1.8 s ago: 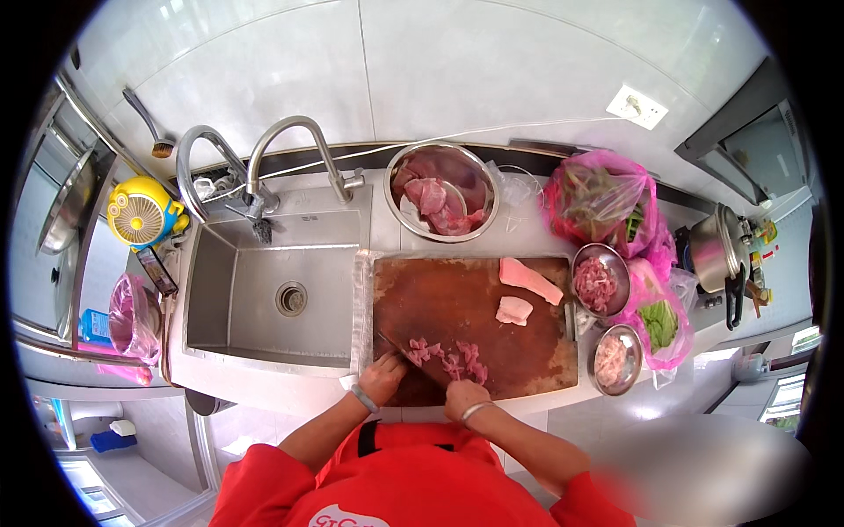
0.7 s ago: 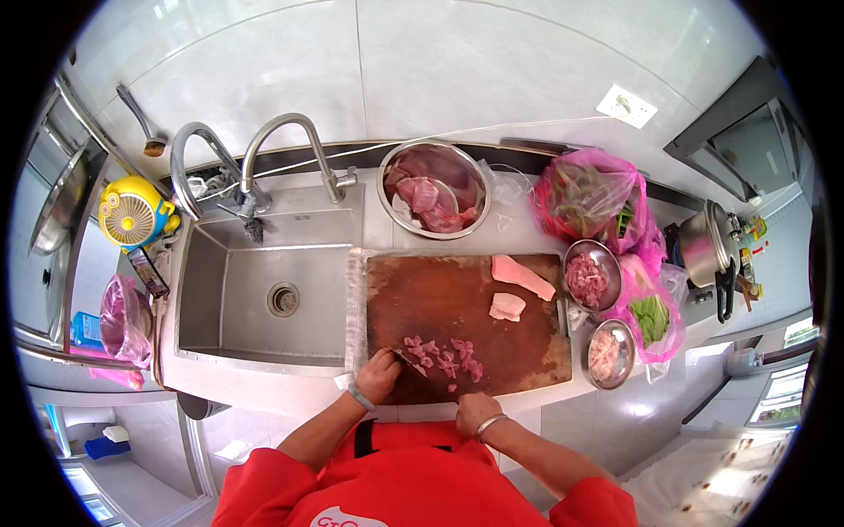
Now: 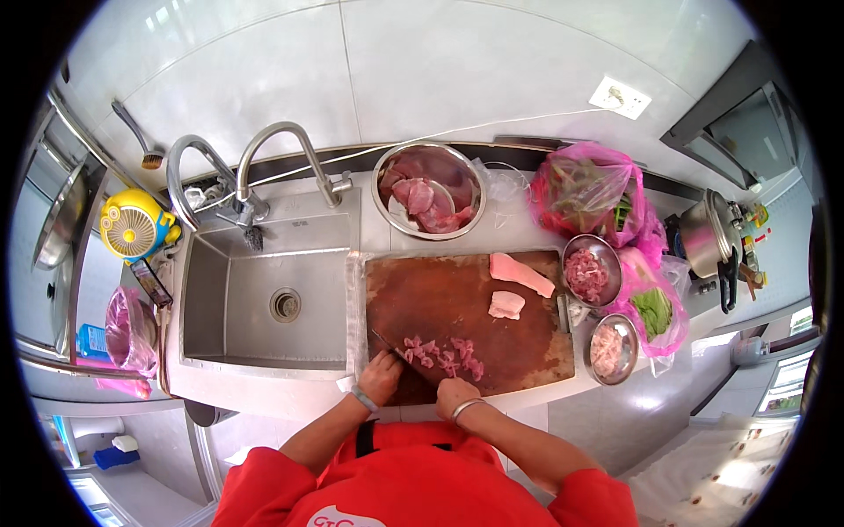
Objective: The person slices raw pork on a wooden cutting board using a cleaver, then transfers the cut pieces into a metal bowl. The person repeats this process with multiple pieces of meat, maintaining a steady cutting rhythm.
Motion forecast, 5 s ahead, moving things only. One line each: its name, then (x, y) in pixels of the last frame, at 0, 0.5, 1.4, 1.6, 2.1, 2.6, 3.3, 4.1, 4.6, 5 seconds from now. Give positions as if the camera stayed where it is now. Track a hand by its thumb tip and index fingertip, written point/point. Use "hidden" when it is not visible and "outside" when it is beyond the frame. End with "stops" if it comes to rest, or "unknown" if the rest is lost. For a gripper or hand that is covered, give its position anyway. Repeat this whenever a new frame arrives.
cleaver with dark blade and wooden handle: (414, 368) (468, 379) (474, 377) (489, 383) (522, 391) (570, 373) (565, 381) (483, 348) (448, 330) (440, 337)
pile of sliced lean pork: (443, 356) (454, 353) (457, 356) (467, 367) (500, 355) (547, 341) stops
left hand: (397, 372)/(402, 364) (419, 336)/(421, 332) (457, 364)/(459, 340) (461, 379)/(467, 342) (494, 362)/(498, 341) (535, 321)/(534, 319) (574, 275)/(583, 258) (393, 350)/(393, 351) (298, 439)/(297, 433) (244, 480)/(246, 478)
right hand: (446, 402)/(446, 400) (499, 395)/(498, 392) (481, 414)/(481, 416) (486, 414)/(486, 422) (505, 417)/(507, 429) (554, 399)/(549, 408) (549, 414)/(544, 419) (497, 385)/(502, 360) (464, 366)/(469, 333) (384, 355)/(382, 348)

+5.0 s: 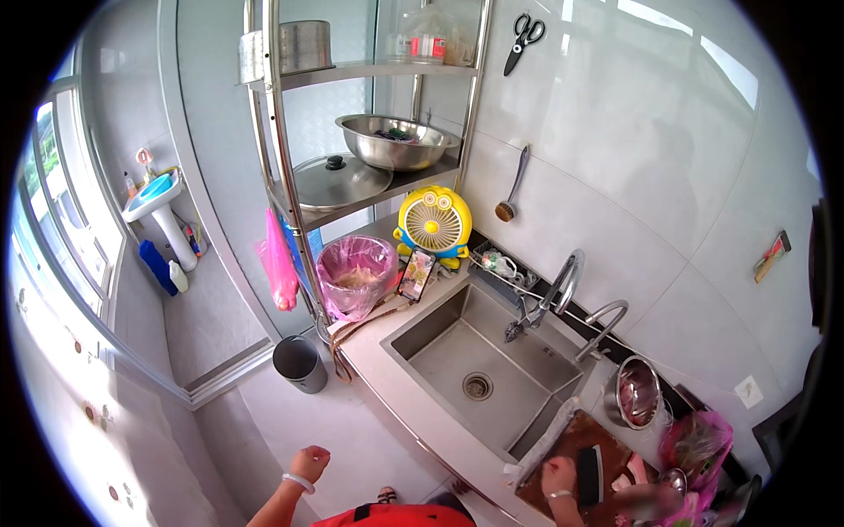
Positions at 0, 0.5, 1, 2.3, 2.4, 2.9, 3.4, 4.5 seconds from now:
left hand: (329, 457)/(327, 456) (302, 405)/(301, 402) (260, 448)/(258, 447) (249, 417)/(252, 410) (241, 414)/(251, 404) (296, 381)/(292, 386) (364, 368)/(362, 369) outside
right hand: (547, 469)/(550, 464) (440, 363)/(446, 373) (425, 317)/(416, 296) (420, 318)/(417, 316) (415, 316)/(415, 320) (338, 274)/(342, 289) (258, 308)/(286, 309) outside

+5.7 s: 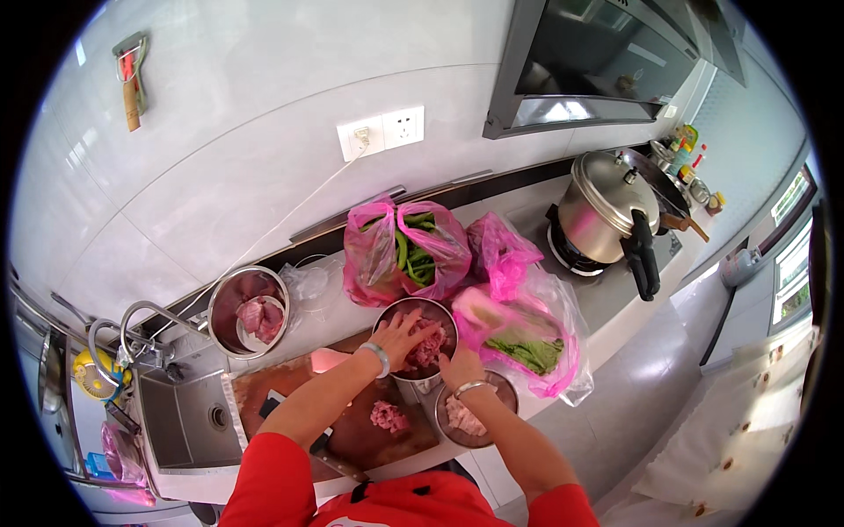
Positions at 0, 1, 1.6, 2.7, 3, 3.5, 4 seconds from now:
cleaver with dark blade and wooden handle: (314, 441) (314, 441) (314, 441) (418, 448) (418, 443) (414, 438) (454, 388)
pile of sliced lean pork: (389, 418) (389, 418) (389, 418) (389, 418) (396, 418) (388, 417) (412, 351)
left hand: (409, 363)/(437, 326) (424, 351)/(440, 317) (377, 364)/(377, 361) (355, 431)/(351, 412) (400, 431)/(390, 396) (391, 426)/(385, 399) (409, 363)/(418, 352)
right hand: (445, 357)/(459, 347) (448, 354)/(458, 341) (437, 375)/(445, 371) (429, 480)/(440, 467) (431, 486)/(440, 476) (432, 486)/(426, 478) (463, 452)/(465, 449)

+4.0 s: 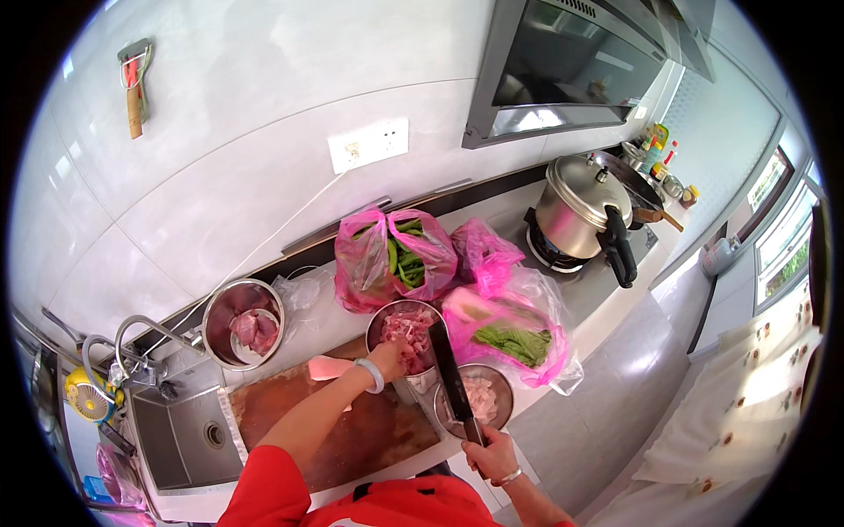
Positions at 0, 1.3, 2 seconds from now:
cleaver with dark blade and wooden handle: (452, 382) (422, 431) (398, 448)
short chunk of pork fat: (347, 406) (365, 371) hidden
left hand: (405, 365)/(412, 354) (355, 376)/(354, 363) (245, 348)/(249, 334)
right hand: (465, 444)/(467, 441) (458, 484)/(458, 467) (435, 493)/(439, 473)

